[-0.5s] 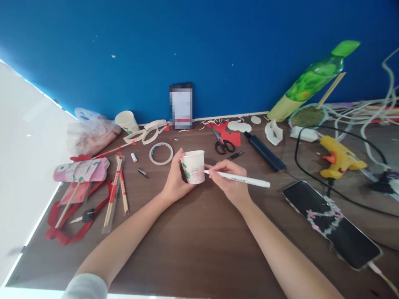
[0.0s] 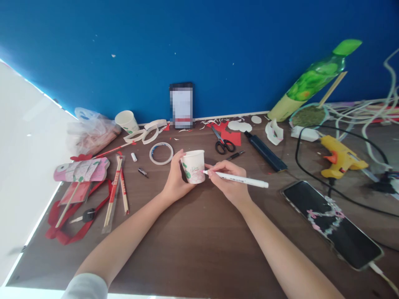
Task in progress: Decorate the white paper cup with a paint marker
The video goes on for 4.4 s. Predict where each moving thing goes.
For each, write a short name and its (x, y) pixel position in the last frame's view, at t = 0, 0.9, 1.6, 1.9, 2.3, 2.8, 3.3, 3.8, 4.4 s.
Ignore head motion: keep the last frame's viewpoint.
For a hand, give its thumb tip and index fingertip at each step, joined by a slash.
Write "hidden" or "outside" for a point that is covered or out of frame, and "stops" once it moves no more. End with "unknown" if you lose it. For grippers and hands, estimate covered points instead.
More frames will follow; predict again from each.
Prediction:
white acrylic paint marker: (236, 179) (236, 179) (243, 173) (237, 180) (233, 181) (233, 181) (234, 181) (243, 179) (237, 179)
right hand: (206, 171)/(211, 174) (208, 169)/(214, 174) (216, 162)/(218, 167) (207, 172)/(213, 172) (205, 172)/(209, 173) (207, 170)/(212, 171) (208, 171)/(214, 173) (213, 169)/(218, 172) (207, 170)/(214, 173)

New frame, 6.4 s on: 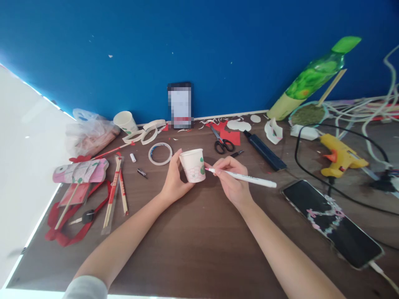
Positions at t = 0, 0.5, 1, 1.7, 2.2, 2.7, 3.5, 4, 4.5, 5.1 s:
white acrylic paint marker: (243, 177) (235, 178) (233, 178) (235, 178) (239, 176) (237, 176) (233, 182) (234, 181) (237, 182) (242, 178)
right hand: (214, 169)/(218, 173) (207, 170)/(212, 171) (205, 171)/(211, 176) (207, 166)/(215, 174) (211, 166)/(218, 174) (210, 166)/(212, 165) (203, 175)/(208, 175) (204, 171)/(211, 173) (207, 172)/(215, 176) (212, 169)/(218, 174)

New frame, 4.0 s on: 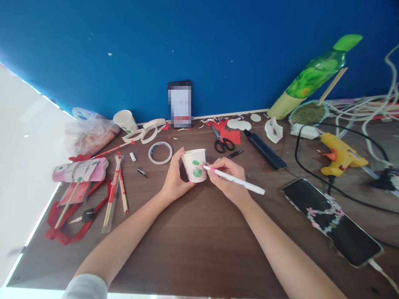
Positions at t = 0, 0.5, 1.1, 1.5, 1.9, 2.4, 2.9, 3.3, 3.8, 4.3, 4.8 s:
white acrylic paint marker: (234, 179) (237, 181) (243, 177) (235, 178) (233, 178) (235, 177) (236, 178) (243, 176) (240, 173) stops
right hand: (204, 170)/(211, 171) (207, 170)/(215, 175) (212, 168)/(218, 173) (206, 171)/(210, 174) (205, 170)/(210, 174) (206, 168)/(212, 172) (206, 169)/(215, 174) (213, 168)/(219, 172) (211, 164)/(215, 172) stops

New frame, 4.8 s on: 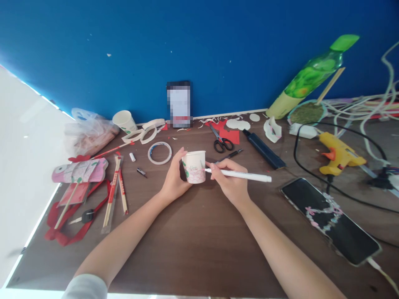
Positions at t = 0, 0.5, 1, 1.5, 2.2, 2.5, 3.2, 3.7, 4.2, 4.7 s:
right hand: (210, 164)/(214, 176) (209, 165)/(212, 175) (210, 162)/(215, 174) (213, 160)/(219, 174) (207, 170)/(212, 171) (203, 173)/(207, 174) (204, 169)/(210, 172) (205, 169)/(213, 174) (210, 169)/(216, 172) (205, 170)/(207, 174)

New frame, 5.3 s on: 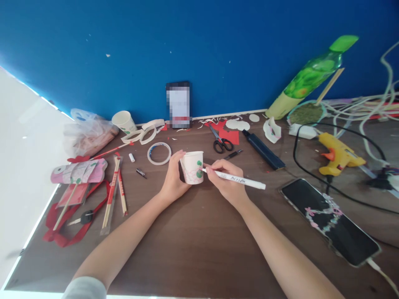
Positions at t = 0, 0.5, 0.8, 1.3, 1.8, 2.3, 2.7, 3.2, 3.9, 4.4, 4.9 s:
white acrylic paint marker: (234, 179) (240, 175) (234, 179) (232, 179) (233, 179) (240, 177) (235, 176) (233, 177) (235, 176) (240, 171) (237, 177)
right hand: (205, 169)/(210, 174) (210, 165)/(215, 172) (204, 171)/(209, 171) (202, 171)/(207, 172) (204, 170)/(210, 172) (212, 168)/(215, 171) (204, 168)/(210, 173) (204, 169)/(208, 172) (206, 165)/(212, 171) (215, 160)/(216, 169) (207, 168)/(212, 167)

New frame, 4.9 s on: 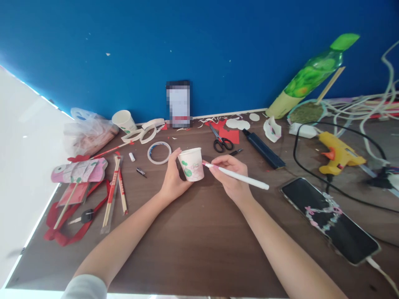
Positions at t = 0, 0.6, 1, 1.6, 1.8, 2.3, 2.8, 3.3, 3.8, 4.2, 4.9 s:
right hand: (208, 167)/(212, 166) (203, 172)/(206, 173) (202, 171)/(205, 172) (204, 168)/(209, 171) (205, 168)/(210, 171) (213, 167)/(216, 169) (208, 165)/(213, 170) (204, 169)/(207, 172) (205, 166)/(209, 170) (207, 164)/(211, 170) (203, 168)/(207, 172)

